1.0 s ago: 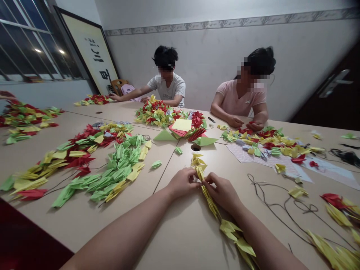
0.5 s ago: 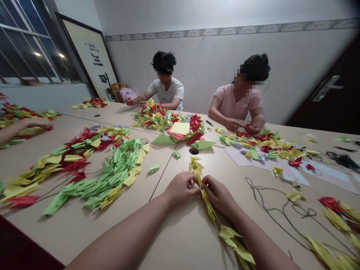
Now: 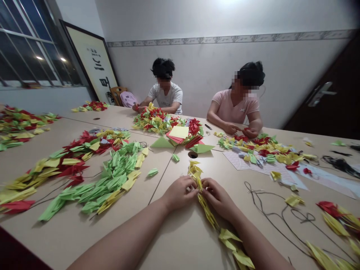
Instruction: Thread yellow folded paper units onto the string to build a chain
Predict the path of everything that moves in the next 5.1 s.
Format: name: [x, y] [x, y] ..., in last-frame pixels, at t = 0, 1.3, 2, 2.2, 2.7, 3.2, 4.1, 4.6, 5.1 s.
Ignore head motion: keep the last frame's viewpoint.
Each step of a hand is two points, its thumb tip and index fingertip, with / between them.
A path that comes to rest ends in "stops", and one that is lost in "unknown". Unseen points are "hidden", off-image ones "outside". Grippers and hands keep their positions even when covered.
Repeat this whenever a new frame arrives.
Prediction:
left hand: [198, 191]/[196, 193] [198, 186]/[192, 190] [198, 185]/[192, 189] [198, 185]/[191, 188] [200, 187]/[193, 190] [199, 184]/[191, 188] stops
right hand: [203, 190]/[204, 192] [201, 191]/[206, 193] [201, 191]/[207, 193] [200, 190]/[207, 192] [201, 192]/[206, 193] [201, 189]/[207, 190] [202, 186]/[206, 185] stops

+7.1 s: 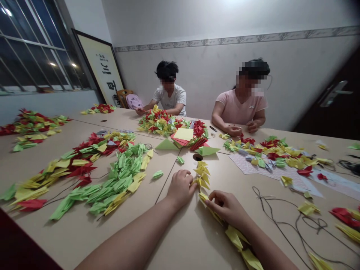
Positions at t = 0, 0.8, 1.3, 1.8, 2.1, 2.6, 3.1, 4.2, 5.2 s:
left hand: [196, 184]/[193, 185] [205, 204]/[197, 200] [209, 207]/[200, 202] [202, 198]/[199, 202] [202, 197]/[197, 202] [201, 198]/[196, 202] [204, 194]/[200, 201] [205, 199]/[199, 202] [203, 200]/[198, 202]
right hand: [206, 201]/[209, 206] [206, 197]/[209, 204] [205, 197]/[210, 205] [205, 203]/[210, 200] [208, 204]/[210, 198] [210, 194]/[209, 197] [209, 192]/[212, 196] [207, 196]/[211, 201] [248, 178]/[238, 202]

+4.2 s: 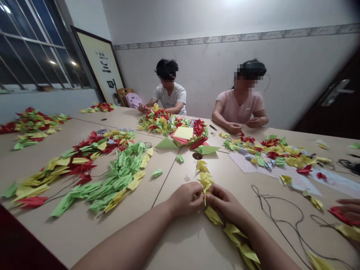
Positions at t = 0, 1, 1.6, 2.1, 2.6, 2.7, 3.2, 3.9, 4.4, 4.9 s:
right hand: [206, 194]/[210, 199] [246, 176]/[237, 200] [219, 188]/[226, 201] [253, 177]/[218, 173] [257, 175]/[230, 164] [259, 175]/[232, 164] [259, 176]/[236, 163] [223, 185]/[220, 191] [211, 191]/[212, 191] [211, 193]/[212, 193]

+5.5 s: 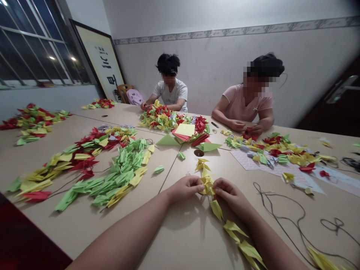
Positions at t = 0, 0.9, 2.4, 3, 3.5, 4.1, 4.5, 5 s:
left hand: [208, 188]/[200, 190] [209, 185]/[202, 190] [211, 196]/[202, 188] [211, 194]/[202, 188] [209, 194]/[200, 189] [209, 188]/[202, 190] stops

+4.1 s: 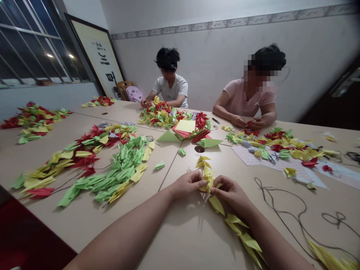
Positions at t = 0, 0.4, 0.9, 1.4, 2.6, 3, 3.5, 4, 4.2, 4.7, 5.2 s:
left hand: [210, 183]/[203, 185] [209, 186]/[203, 188] [209, 184]/[202, 186] [205, 181]/[202, 184] [200, 174]/[197, 178] [214, 196]/[206, 188] [214, 200]/[207, 192] [207, 194]/[206, 193] [205, 189]/[205, 190] [209, 187]/[202, 190] [210, 185]/[202, 188]
right hand: [211, 188]/[216, 189] [210, 184]/[217, 190] [211, 182]/[217, 189] [220, 207]/[222, 203] [213, 197]/[213, 200] [214, 191]/[217, 193] [211, 189]/[216, 194] [212, 188]/[216, 193] [214, 190]/[219, 194] [213, 185]/[216, 186] [215, 184]/[219, 186]

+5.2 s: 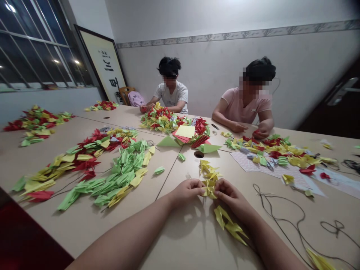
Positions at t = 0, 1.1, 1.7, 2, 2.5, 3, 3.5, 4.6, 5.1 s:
left hand: [209, 190]/[201, 193] [209, 194]/[199, 193] [211, 199]/[197, 194] [210, 200]/[196, 194] [210, 200]/[196, 195] [211, 193]/[205, 194] [212, 193]/[204, 195] [207, 189]/[202, 193] [202, 184]/[200, 189]
right hand: [214, 190]/[218, 192] [212, 195]/[215, 193] [211, 195]/[215, 193] [212, 196]/[216, 194] [212, 197]/[217, 194] [212, 199]/[217, 196] [211, 192]/[216, 194] [220, 184]/[225, 188] [228, 215]/[226, 215]

